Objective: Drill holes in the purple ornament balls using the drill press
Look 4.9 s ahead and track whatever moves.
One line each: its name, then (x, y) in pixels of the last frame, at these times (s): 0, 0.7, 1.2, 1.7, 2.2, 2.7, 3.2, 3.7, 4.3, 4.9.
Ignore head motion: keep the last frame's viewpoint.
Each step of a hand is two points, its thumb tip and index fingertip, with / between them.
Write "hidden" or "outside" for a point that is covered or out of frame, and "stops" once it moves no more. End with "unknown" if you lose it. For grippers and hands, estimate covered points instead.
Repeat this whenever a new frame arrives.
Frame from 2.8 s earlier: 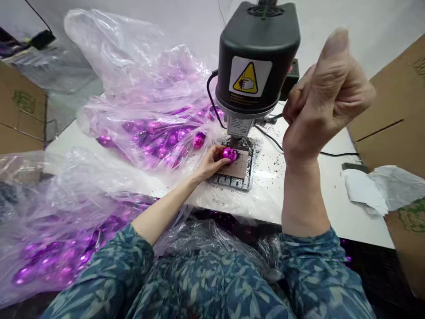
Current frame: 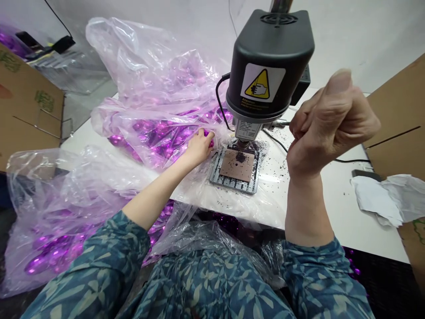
drill press feed lever: (286, 123) (288, 126) (290, 126) (288, 125) (283, 131) (282, 135) (289, 124) (285, 121) stops
purple ornament ball: (208, 139) (231, 156) (239, 158) (241, 161) (240, 161) (240, 161) (239, 167) hidden hidden hidden
purple ornament ball: hidden (209, 136) (209, 136) (209, 136) (209, 136) (209, 136) (209, 136) (209, 136) (207, 131) (225, 154)
left hand: (211, 151)/(214, 139) (232, 156)/(225, 147) (239, 163)/(234, 151) (243, 168)/(237, 155) (242, 167)/(236, 156) (243, 168)/(235, 156) (243, 173)/(234, 164) (231, 208)/(235, 207) (211, 138)/(216, 132) (226, 152)/(221, 147)
right hand: (344, 79)/(307, 132) (338, 90)/(303, 137) (342, 81)/(303, 134) (338, 88)/(306, 134) (312, 133)/(289, 162) (294, 152)/(285, 171) (353, 56)/(303, 114) (361, 38)/(310, 108) (367, 33)/(311, 110) (354, 49)/(314, 109)

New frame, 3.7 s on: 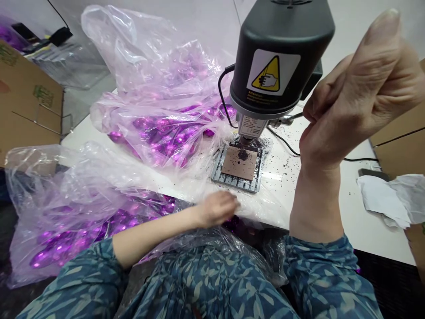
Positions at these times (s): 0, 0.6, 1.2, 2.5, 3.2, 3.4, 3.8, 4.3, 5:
drill press feed lever: (297, 116) (301, 113) (301, 116) (304, 118) (292, 127) (291, 131) (289, 135) (299, 121) (300, 115)
purple ornament ball: (209, 133) (209, 127) (229, 152) (246, 160) (244, 159) (243, 159) (244, 159) (243, 238) hidden
left hand: (233, 207)/(237, 205) (213, 135)/(218, 128) (228, 149)/(224, 144) (245, 168)/(239, 152) (245, 167)/(239, 151) (245, 167)/(240, 151) (246, 167)/(239, 152) (242, 251)/(248, 233) unknown

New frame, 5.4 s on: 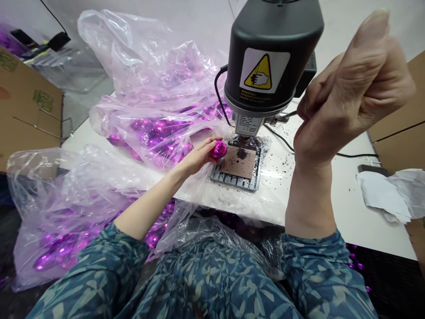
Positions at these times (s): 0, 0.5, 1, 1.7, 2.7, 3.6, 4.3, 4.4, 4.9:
drill press feed lever: (292, 113) (294, 115) (295, 116) (287, 125) (292, 119) (289, 116) (293, 119) stops
purple ornament ball: (218, 150) (230, 153) (239, 158) (240, 158) (234, 172) hidden hidden hidden hidden
purple ornament ball: hidden (200, 142) (200, 142) (200, 142) (200, 142) hidden (233, 155) (234, 154) (237, 154)
left hand: (219, 142)/(222, 140) (236, 158)/(231, 148) (241, 166)/(239, 150) (242, 167)/(239, 150) (243, 183)/(235, 168) (206, 143)/(208, 139) (235, 161)/(232, 147) (236, 161)/(234, 148) (239, 160)/(233, 147)

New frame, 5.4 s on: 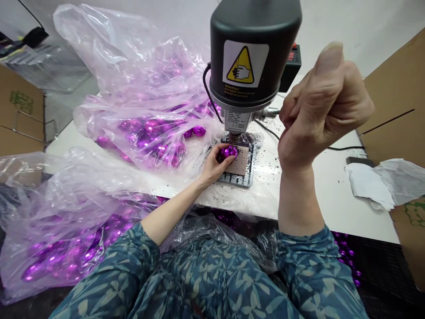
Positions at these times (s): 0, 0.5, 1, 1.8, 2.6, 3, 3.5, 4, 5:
drill press feed lever: (277, 112) (278, 111) (274, 119) (274, 120) (273, 110) (277, 110) (275, 112) (276, 112) (276, 117)
purple ornament ball: (199, 131) (199, 131) (199, 131) (199, 131) (199, 131) (200, 131) (199, 151) (220, 154) (233, 153)
left hand: (234, 157)/(229, 146) (238, 162)/(229, 148) (238, 162)/(229, 148) (239, 161)/(229, 148) (208, 154)/(214, 150) (203, 137)/(205, 128) (209, 139)/(213, 144) (228, 152)/(223, 145) (239, 159)/(234, 147)
right hand: (332, 54)/(291, 113) (324, 48)/(297, 113) (299, 114)/(282, 151) (294, 121)/(281, 154) (332, 42)/(299, 110) (331, 48)/(293, 113) (329, 51)/(296, 115) (328, 59)/(299, 117) (306, 100)/(285, 143)

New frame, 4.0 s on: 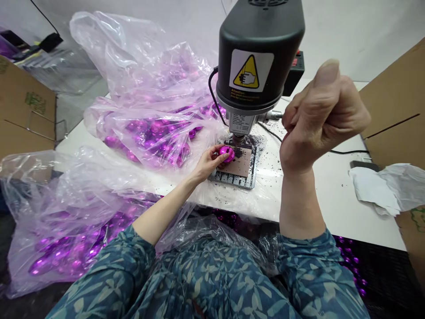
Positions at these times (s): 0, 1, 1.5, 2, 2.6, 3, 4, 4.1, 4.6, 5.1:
drill press feed lever: (280, 116) (280, 120) (277, 126) (280, 115) (276, 112) (278, 112) (280, 115) stops
purple ornament ball: (226, 154) (237, 155) (237, 155) (232, 160) hidden hidden hidden hidden hidden hidden
purple ornament ball: hidden hidden hidden hidden hidden hidden (227, 150) (229, 151) (234, 153) (236, 157)
left hand: (231, 153)/(227, 147) (242, 161)/(237, 149) (243, 162)/(237, 150) (240, 167)/(233, 157) (226, 199)/(234, 197) (199, 135)/(199, 128) (230, 150)/(220, 145) (231, 152)/(221, 145) (238, 162)/(231, 148) (241, 164)/(234, 151)
right hand: (330, 68)/(302, 121) (309, 105)/(288, 146) (286, 143)/(281, 163) (330, 47)/(300, 114) (336, 46)/(302, 111) (336, 49)/(304, 113) (332, 66)/(298, 120) (330, 66)/(298, 121) (330, 72)/(302, 124) (323, 77)/(300, 128)

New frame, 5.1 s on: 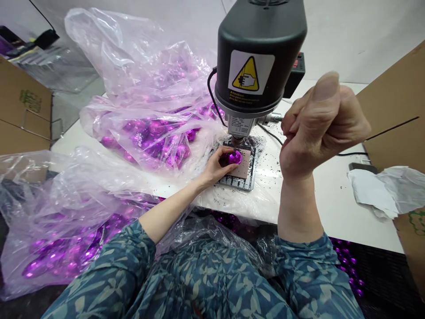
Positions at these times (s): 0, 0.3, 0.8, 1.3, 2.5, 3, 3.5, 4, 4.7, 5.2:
drill press feed lever: (280, 120) (278, 122) (277, 128) (278, 123) (279, 118) (279, 120) (283, 119) (282, 119) (280, 122) (278, 126)
purple ornament ball: (191, 136) (191, 136) (191, 136) (191, 136) hidden (211, 147) (226, 152) (235, 155) (235, 158) (235, 159)
left hand: (240, 165)/(233, 152) (240, 164)/(231, 151) (240, 164)/(231, 152) (240, 163)/(231, 152) (195, 132)/(200, 129) (212, 148)/(209, 139) (228, 152)/(221, 143) (237, 163)/(231, 149) stops
right hand: (327, 81)/(300, 131) (314, 102)/(292, 147) (289, 141)/(283, 165) (302, 114)/(284, 152) (337, 69)/(297, 133) (336, 69)/(299, 130) (335, 79)/(301, 128) (338, 84)/(301, 130) (310, 107)/(291, 149) (293, 140)/(284, 164)

